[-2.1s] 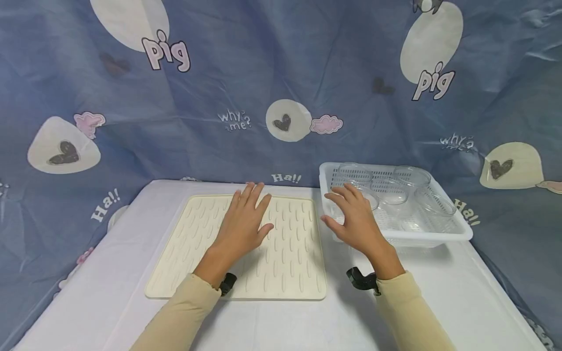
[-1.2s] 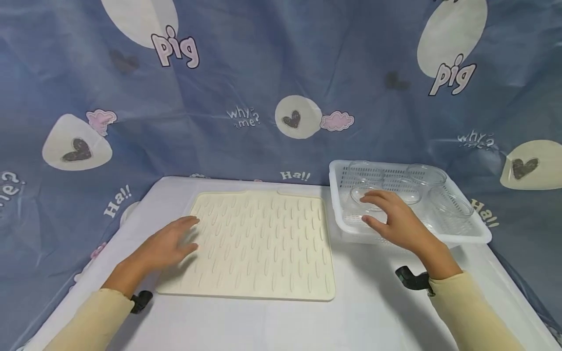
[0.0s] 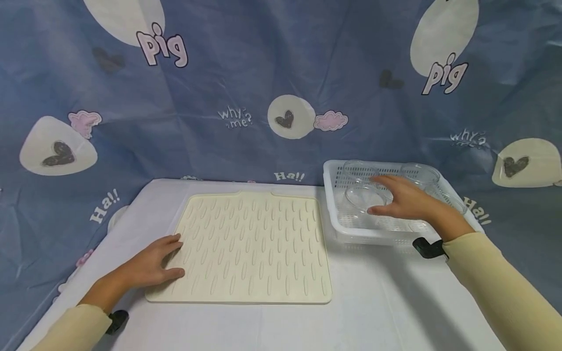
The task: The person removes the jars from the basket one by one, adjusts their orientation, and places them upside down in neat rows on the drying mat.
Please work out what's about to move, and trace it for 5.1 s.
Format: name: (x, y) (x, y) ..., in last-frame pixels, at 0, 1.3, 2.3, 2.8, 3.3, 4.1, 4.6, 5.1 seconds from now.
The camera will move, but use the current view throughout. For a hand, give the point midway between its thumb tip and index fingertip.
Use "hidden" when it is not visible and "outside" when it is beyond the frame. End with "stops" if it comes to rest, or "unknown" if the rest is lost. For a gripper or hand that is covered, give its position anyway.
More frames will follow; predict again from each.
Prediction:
clear plastic jar: (363, 208) (364, 206) (372, 192) (370, 182) (345, 177) (277, 211) stops
right hand: (363, 196) (363, 195) (377, 178) (371, 164) (338, 157) (264, 197) (261, 203) (263, 206)

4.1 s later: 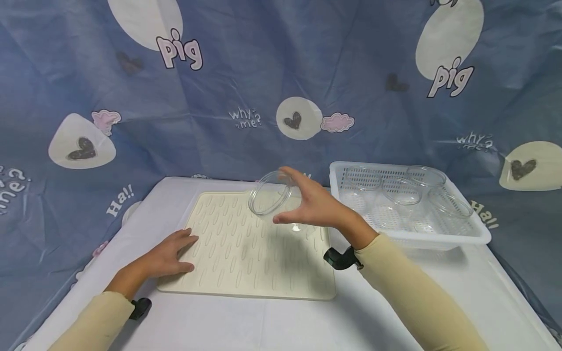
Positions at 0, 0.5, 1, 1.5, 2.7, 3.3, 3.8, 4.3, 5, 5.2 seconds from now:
clear plastic jar: (284, 206) (280, 206) (283, 210) (285, 215) (283, 230) (278, 232) (271, 229) (274, 219) (266, 218) (265, 219)
left hand: (191, 254) (191, 254) (191, 242) (234, 208) (268, 226) (267, 227) (255, 223) (243, 207) (233, 208) (233, 212)
right hand: (271, 193) (269, 199) (271, 202) (274, 207) (267, 225) (267, 226) (279, 231) (288, 225) (283, 219) (284, 220)

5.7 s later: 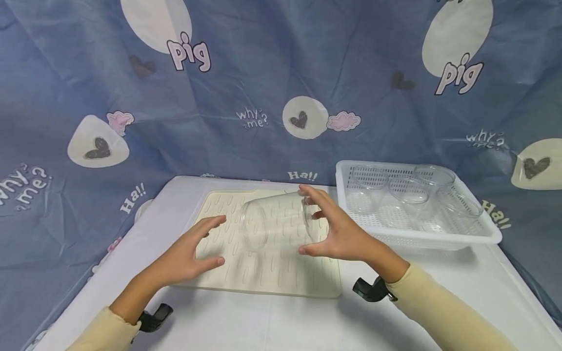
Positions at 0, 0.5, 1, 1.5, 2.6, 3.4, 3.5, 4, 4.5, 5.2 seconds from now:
clear plastic jar: (278, 221) (290, 220) (297, 207) (285, 200) (260, 191) (235, 183) (234, 182) (224, 189) (219, 194) (219, 195)
left hand: (220, 237) (193, 260) (188, 273) stops
right hand: (292, 218) (300, 214) (298, 202) (283, 192) (254, 181) (231, 171) (230, 170) (220, 175) (216, 179) (218, 181)

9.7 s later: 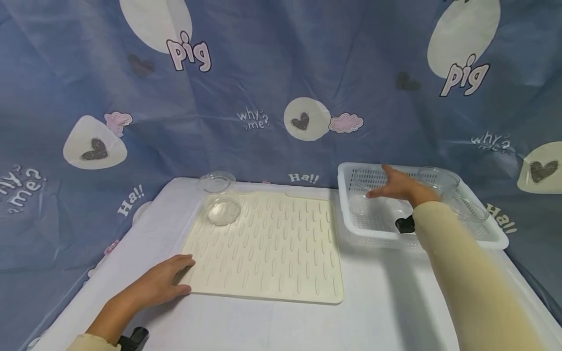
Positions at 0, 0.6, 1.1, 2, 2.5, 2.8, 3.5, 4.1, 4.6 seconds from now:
clear plastic jar: (368, 189) (367, 189) (367, 187) (378, 165) (379, 164) (375, 163) (339, 178) (298, 222) (300, 226)
right hand: (368, 179) (367, 181) (366, 176) (376, 151) (380, 149) (372, 148) (323, 168) (278, 212) (279, 217)

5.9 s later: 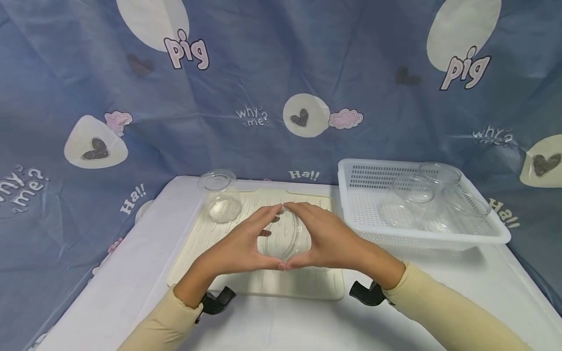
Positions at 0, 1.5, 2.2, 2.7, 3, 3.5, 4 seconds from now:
clear plastic jar: (297, 241) (290, 246) (285, 241) (282, 235) (282, 236) (278, 237) (296, 227)
left hand: (281, 233) (278, 234) (260, 232) (250, 216) (250, 215) (242, 221) (204, 264)
right hand: (277, 234) (278, 242) (290, 248) (301, 241) (300, 241) (298, 240) (310, 228)

